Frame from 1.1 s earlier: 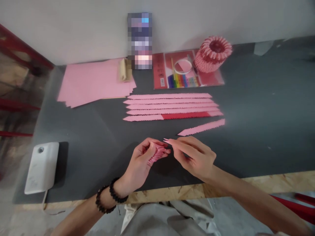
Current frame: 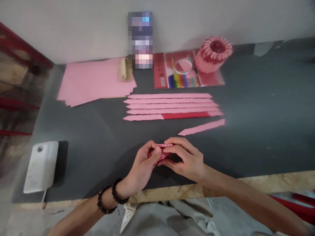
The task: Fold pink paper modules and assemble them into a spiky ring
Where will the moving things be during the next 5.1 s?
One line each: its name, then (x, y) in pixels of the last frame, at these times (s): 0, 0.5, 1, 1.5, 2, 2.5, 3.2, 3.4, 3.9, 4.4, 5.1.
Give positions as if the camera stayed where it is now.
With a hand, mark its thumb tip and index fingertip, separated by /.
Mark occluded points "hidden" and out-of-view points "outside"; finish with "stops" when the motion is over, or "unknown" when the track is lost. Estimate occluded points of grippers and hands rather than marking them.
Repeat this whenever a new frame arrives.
partial pink paper module ring: (161, 155) (162, 157) (157, 152) (156, 153) (155, 153) (154, 155) (156, 157) (156, 157) (155, 154) stops
small bunch of pink paper modules: (166, 145) (165, 146) (164, 147) (162, 148) (163, 149) (165, 152) (168, 152) (168, 154) (164, 152) stops
left hand: (162, 147)/(157, 155) (163, 150)/(159, 154) (160, 145)/(161, 144) (160, 145)/(162, 146) (156, 142)/(157, 146) (156, 142)/(156, 148) (159, 145)/(159, 150) (158, 144)/(159, 149) (157, 145)/(158, 148) (162, 150)/(161, 153) (163, 155)/(164, 148)
right hand: (161, 155)/(163, 153) (159, 160)/(162, 151) (170, 149)/(162, 150) (167, 151)/(161, 152) (168, 153)/(163, 155) (172, 152)/(168, 153) (173, 151)/(172, 156) (173, 157)/(175, 167) (168, 152)/(166, 155) (171, 156)/(165, 159) (171, 157)/(166, 161)

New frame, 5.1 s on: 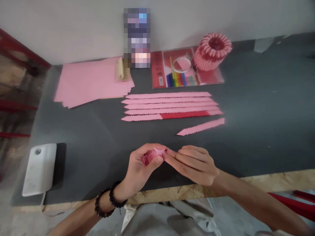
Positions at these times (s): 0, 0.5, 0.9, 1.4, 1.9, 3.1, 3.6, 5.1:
partial pink paper module ring: (152, 156) (153, 154) (155, 150) (156, 155) (155, 155) (153, 147) (153, 149) (152, 153)
small bunch of pink paper modules: (164, 152) (164, 153) (168, 149) (163, 152) hidden (167, 145) (164, 145) (163, 149)
left hand: (163, 156)/(163, 148) (161, 154)/(162, 149) (154, 142)/(158, 140) (159, 145)/(159, 150) (158, 145)/(159, 150) (155, 142)/(154, 148) (157, 143)/(159, 143) (152, 140)/(155, 143)
right hand: (171, 157)/(165, 162) (170, 157)/(166, 161) (178, 153)/(171, 154) (164, 158)/(161, 150) (162, 152)/(161, 156) (174, 146)/(162, 142) (170, 145)/(166, 147) (169, 150)/(163, 149)

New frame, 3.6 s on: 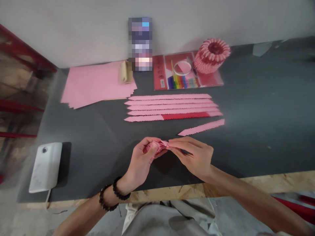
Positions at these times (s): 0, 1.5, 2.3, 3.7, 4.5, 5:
small bunch of pink paper modules: (165, 144) (164, 148) (161, 149) (162, 151) hidden hidden
left hand: (159, 142)/(160, 142) (154, 140)/(157, 142) (156, 141)/(158, 143) (162, 145)/(164, 148) (157, 142)/(160, 142) (155, 141)/(156, 141)
right hand: (172, 144)/(167, 146) (170, 149)/(165, 147) (168, 149)/(162, 153) (167, 149)/(162, 151) (163, 152)/(160, 145) (162, 162)/(156, 160)

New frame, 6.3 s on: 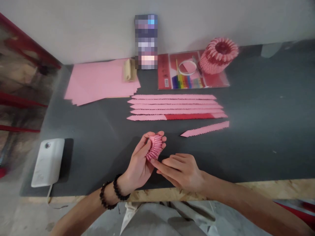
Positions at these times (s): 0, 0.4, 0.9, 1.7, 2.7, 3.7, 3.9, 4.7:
partial pink paper module ring: (155, 147) (156, 148) (156, 149) (157, 150) (157, 151) (161, 155) (156, 149) (152, 147)
short strip of nested pink paper modules: (206, 129) (206, 129) (206, 129) (206, 129) (206, 129) (206, 129) (205, 129) (190, 151)
left hand: (152, 139)/(154, 137) (154, 140)/(155, 137) (154, 141)/(156, 138) (155, 142)/(155, 138) (155, 142)/(157, 139) (159, 144)/(165, 145) (163, 145)/(163, 146) (159, 146)/(159, 137)
right hand: (159, 168)/(151, 161) (160, 167)/(153, 160) (163, 165)/(157, 158) (166, 162)/(159, 153) (169, 157)/(161, 149) (183, 135)/(179, 126) (189, 135)/(187, 127) (169, 149)/(163, 136)

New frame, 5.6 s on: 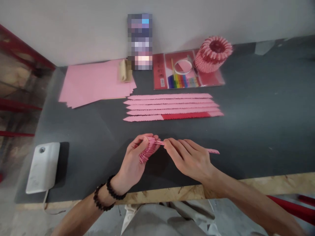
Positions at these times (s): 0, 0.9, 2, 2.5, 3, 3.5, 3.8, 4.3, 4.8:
partial pink paper module ring: (149, 149) (156, 156) (150, 150) (146, 145) (156, 148) (154, 150) stops
short strip of nested pink paper modules: (190, 147) (194, 149) (187, 153) (187, 157) (187, 149) (186, 151) (186, 150) (187, 154) (188, 154)
left hand: (149, 137)/(151, 137) (157, 145)/(158, 146) (157, 147)/(157, 145) (150, 139)/(149, 138) (159, 144)/(160, 142) (161, 147)/(165, 144) (161, 147)/(164, 143) (159, 145)/(162, 142) (157, 143)/(159, 143)
right hand: (169, 148)/(163, 144) (169, 150)/(168, 150) (166, 153)/(163, 148) (166, 153)/(165, 150) (170, 146)/(167, 142) (169, 148)/(165, 146) (169, 149)/(164, 147) (169, 156)/(164, 149) (167, 151)/(164, 148)

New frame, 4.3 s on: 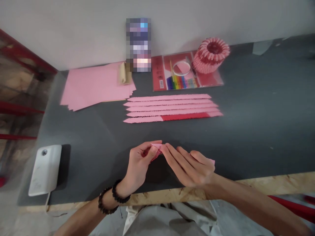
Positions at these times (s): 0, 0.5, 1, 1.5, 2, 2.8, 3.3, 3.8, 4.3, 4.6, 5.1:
partial pink paper module ring: (154, 151) (154, 152) (152, 153) (153, 153) (154, 154) (154, 149) (153, 151) (151, 149) (157, 151) (158, 158) (157, 159)
short strip of nested pink paper modules: (186, 155) (186, 154) (185, 152) (188, 151) (186, 153) (186, 153) (185, 154) (183, 155) (186, 143) (182, 152) (182, 154)
left hand: (159, 146)/(161, 143) (157, 144)/(158, 144) (153, 142)/(155, 141) (155, 142)/(156, 142) (159, 147)/(159, 146) (157, 144)/(157, 143) (158, 146)/(159, 144) (156, 143)/(154, 141) (158, 144)/(158, 142) (160, 147)/(162, 147) (163, 151)/(164, 150)
right hand: (168, 156)/(164, 150) (167, 152)/(164, 149) (167, 150)/(166, 147) (168, 149)/(166, 148) (167, 155)/(164, 150) (167, 153)/(165, 150) (165, 157)/(163, 151) (165, 158)/(163, 152) (172, 140)/(172, 140) (167, 150)/(166, 147) (167, 152)/(165, 154)

